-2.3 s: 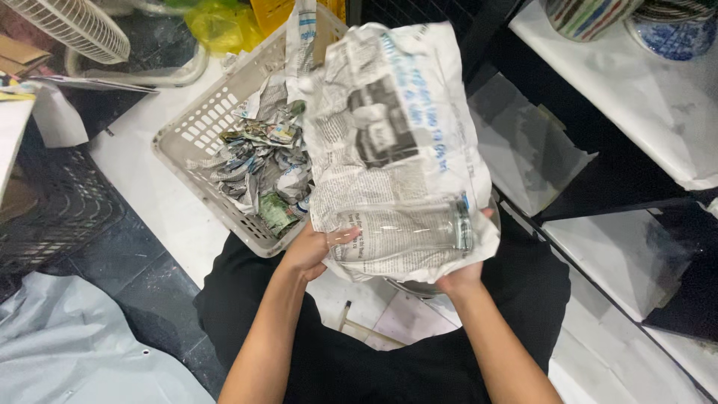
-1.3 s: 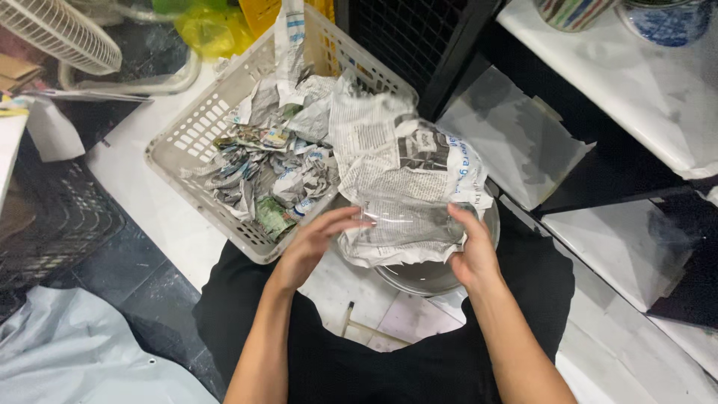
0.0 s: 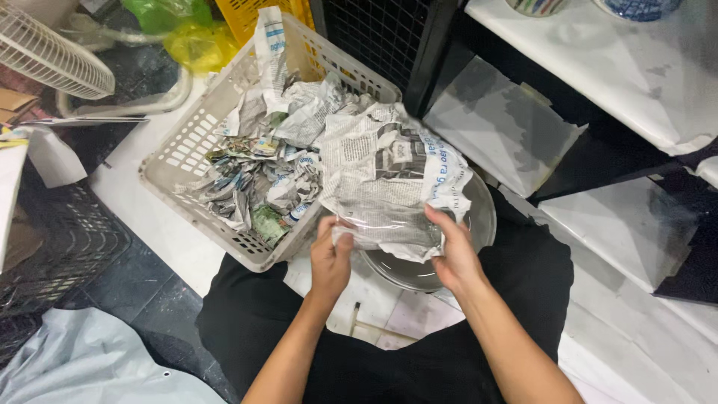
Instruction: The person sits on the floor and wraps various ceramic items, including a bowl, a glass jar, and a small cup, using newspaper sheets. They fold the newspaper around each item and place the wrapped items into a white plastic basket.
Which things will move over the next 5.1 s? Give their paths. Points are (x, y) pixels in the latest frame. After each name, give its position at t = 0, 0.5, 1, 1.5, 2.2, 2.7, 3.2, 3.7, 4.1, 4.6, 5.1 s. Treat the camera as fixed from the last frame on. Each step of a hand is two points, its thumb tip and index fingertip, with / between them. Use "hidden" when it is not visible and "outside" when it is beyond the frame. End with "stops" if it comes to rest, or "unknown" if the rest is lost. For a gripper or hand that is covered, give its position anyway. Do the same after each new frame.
large newspaper sheet with black-and-white photo: (393, 180) (387, 182) (373, 180) (386, 177) (385, 178) (386, 175) (378, 188) (372, 190) (370, 177) (368, 184) (379, 229)
left hand: (354, 234)/(362, 232) (344, 239)/(324, 208) (346, 248)/(343, 213) (347, 230)/(338, 212) (354, 236)/(336, 206) (348, 230)/(330, 206) (347, 239)/(311, 189) (320, 214)/(296, 182) (317, 216)/(301, 187) (332, 227)/(302, 192) (349, 252)/(355, 237)
right hand: (430, 211)/(427, 199) (426, 212)/(424, 195) (422, 214)/(417, 201) (426, 212)/(424, 194) (431, 210)/(430, 193) (431, 209)/(429, 191) (421, 215)/(417, 199) (403, 277)/(416, 203) (401, 246)/(415, 210) (421, 241)/(423, 206) (418, 251)/(412, 225)

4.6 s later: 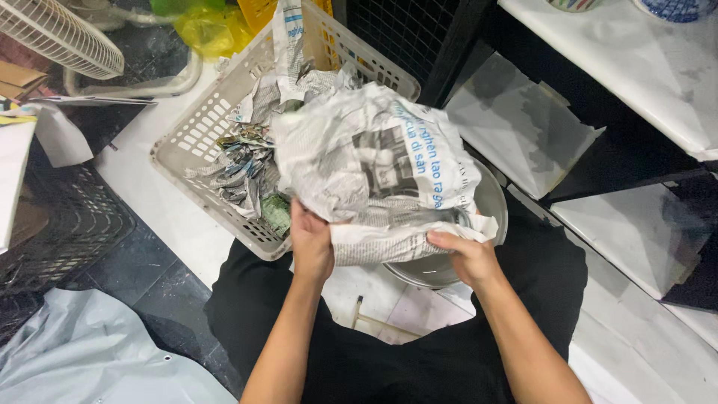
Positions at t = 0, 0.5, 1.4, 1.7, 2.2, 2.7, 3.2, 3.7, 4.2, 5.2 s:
large newspaper sheet with black-and-white photo: (381, 177) (390, 224) (395, 226) (397, 223) (406, 214) (405, 223) (414, 212) (411, 213) (404, 217) (408, 237)
left hand: (343, 219)/(313, 183) (358, 245)/(364, 231) (349, 258)/(354, 217) (339, 240)/(355, 217) (351, 226)/(353, 203) (392, 257)/(379, 214) (397, 266)/(373, 207) (383, 259)/(368, 208) (380, 255)/(366, 206) (372, 248)/(359, 240)
right hand: (434, 237)/(437, 202) (430, 247)/(424, 221) (437, 228)/(430, 223) (440, 225)/(433, 217) (446, 220)/(446, 208) (444, 221)/(435, 216) (451, 222)/(447, 207) (458, 236)/(455, 195) (462, 235)/(455, 212) (441, 248)/(446, 219)

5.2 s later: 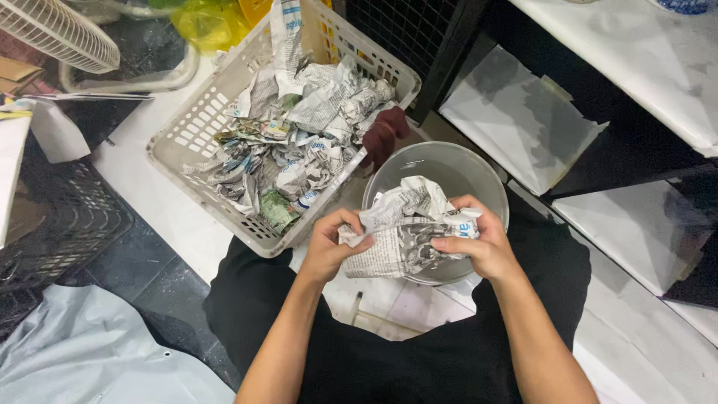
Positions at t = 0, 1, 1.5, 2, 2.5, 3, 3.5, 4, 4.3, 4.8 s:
large newspaper sheet with black-and-white photo: (407, 232) (403, 259) (409, 252) (403, 252) (410, 259) (395, 283) (378, 255) (304, 159) (307, 178) (308, 184)
left hand: (372, 244)/(358, 235) (392, 269)/(408, 251) (405, 280)/(399, 240) (402, 272)/(387, 206) (427, 283)/(409, 239) (427, 283)/(416, 236) (410, 254)/(374, 210) (342, 161)/(313, 120) (336, 165)/(305, 151) (319, 161)/(309, 165)
right hand: (441, 243)/(445, 214) (433, 247)/(432, 216) (422, 231)/(424, 224) (412, 223)/(407, 216) (422, 225)/(415, 219) (406, 232)/(402, 230) (382, 198)/(375, 195) (325, 87)/(315, 97) (321, 125)/(321, 125) (328, 143)/(336, 138)

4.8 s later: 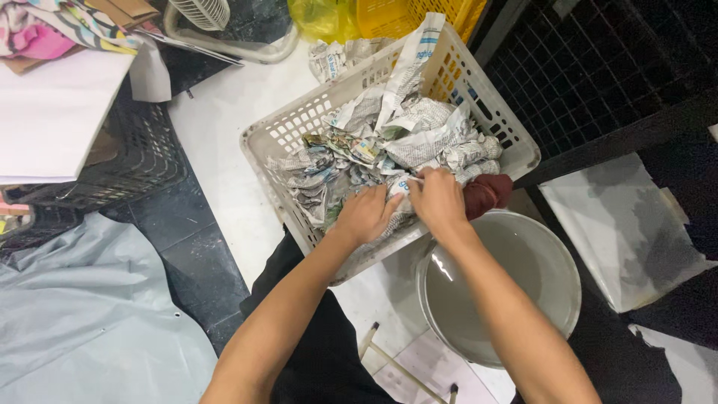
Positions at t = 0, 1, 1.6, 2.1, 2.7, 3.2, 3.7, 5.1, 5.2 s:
small newspaper sheet with blue panel: (306, 178) (306, 178) (306, 178) (306, 178) (319, 171) (370, 148) (449, 207) (461, 243) (466, 248)
left hand: (397, 199)/(383, 196) (392, 176)/(380, 182) (395, 226)/(385, 186) (389, 202)/(378, 188) (317, 166)/(307, 160) (364, 170)/(362, 137) (410, 215)/(432, 194) (423, 232)/(425, 204) (425, 236)/(427, 206)
right hand: (413, 182)/(420, 178) (394, 196)/(398, 174) (399, 184)/(402, 172) (392, 183)/(397, 175) (386, 184)/(400, 166) (394, 188)/(400, 161) (478, 239)/(479, 226) (517, 257)/(524, 275) (500, 268)/(519, 253)

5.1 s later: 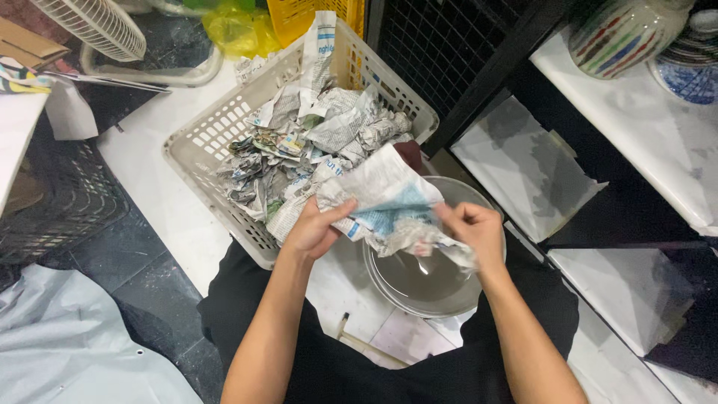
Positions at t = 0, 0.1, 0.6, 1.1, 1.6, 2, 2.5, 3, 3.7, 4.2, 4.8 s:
small newspaper sheet with blue panel: (387, 208) (390, 209) (384, 204) (396, 193) (413, 184) (442, 185) (508, 191) (664, 110) (609, 116) (459, 169) (374, 188)
small dark green striped bowl: (696, 43) (696, 43) (696, 43) (696, 43) (696, 43) (696, 43) (696, 43) (716, 22) outside (498, 169) (393, 219)
left hand: (350, 201)/(351, 179) (351, 204)/(352, 180) (329, 182)/(331, 163) (383, 216)/(386, 196) (369, 200)/(374, 193) (404, 227)/(361, 157) (470, 216)/(472, 192) (558, 186)/(551, 121) (538, 194)/(523, 122) (424, 219)/(364, 146) (325, 204)/(359, 198)
right hand: (441, 214)/(451, 229) (426, 224)/(439, 207) (422, 236)/(421, 205) (437, 207)/(430, 198) (464, 201)/(453, 198) (490, 197)/(483, 193) (542, 196)/(547, 188) (698, 52)/outside outside (530, 189)/(530, 171) (418, 226)/(411, 214)

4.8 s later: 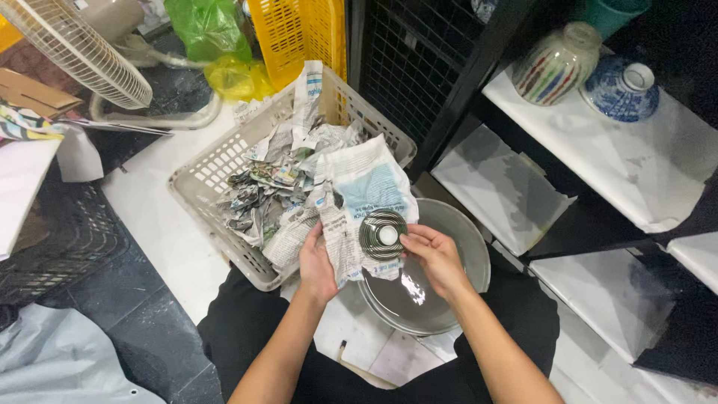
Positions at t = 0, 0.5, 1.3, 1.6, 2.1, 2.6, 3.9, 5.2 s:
small newspaper sheet with blue panel: (363, 204) (368, 211) (370, 202) (370, 203) (371, 206) (365, 202) (383, 212) (376, 236)
small dark green striped bowl: (384, 235) (377, 239) (374, 241) (369, 240) (370, 234) (366, 232) hidden hidden
left hand: (321, 222)/(352, 216) (357, 241)/(368, 232) (366, 237)/(370, 225) (363, 237)/(364, 218) (369, 236)/(367, 218) (369, 241)/(367, 218) (360, 235)/(373, 228) (372, 246)/(391, 244)
right hand: (406, 239)/(401, 229) (396, 245)/(394, 234) (390, 250)/(393, 240) (393, 243)/(423, 210) (391, 257)/(383, 243) (376, 264)/(371, 250) (376, 277)/(383, 254) (387, 245)/(389, 240)

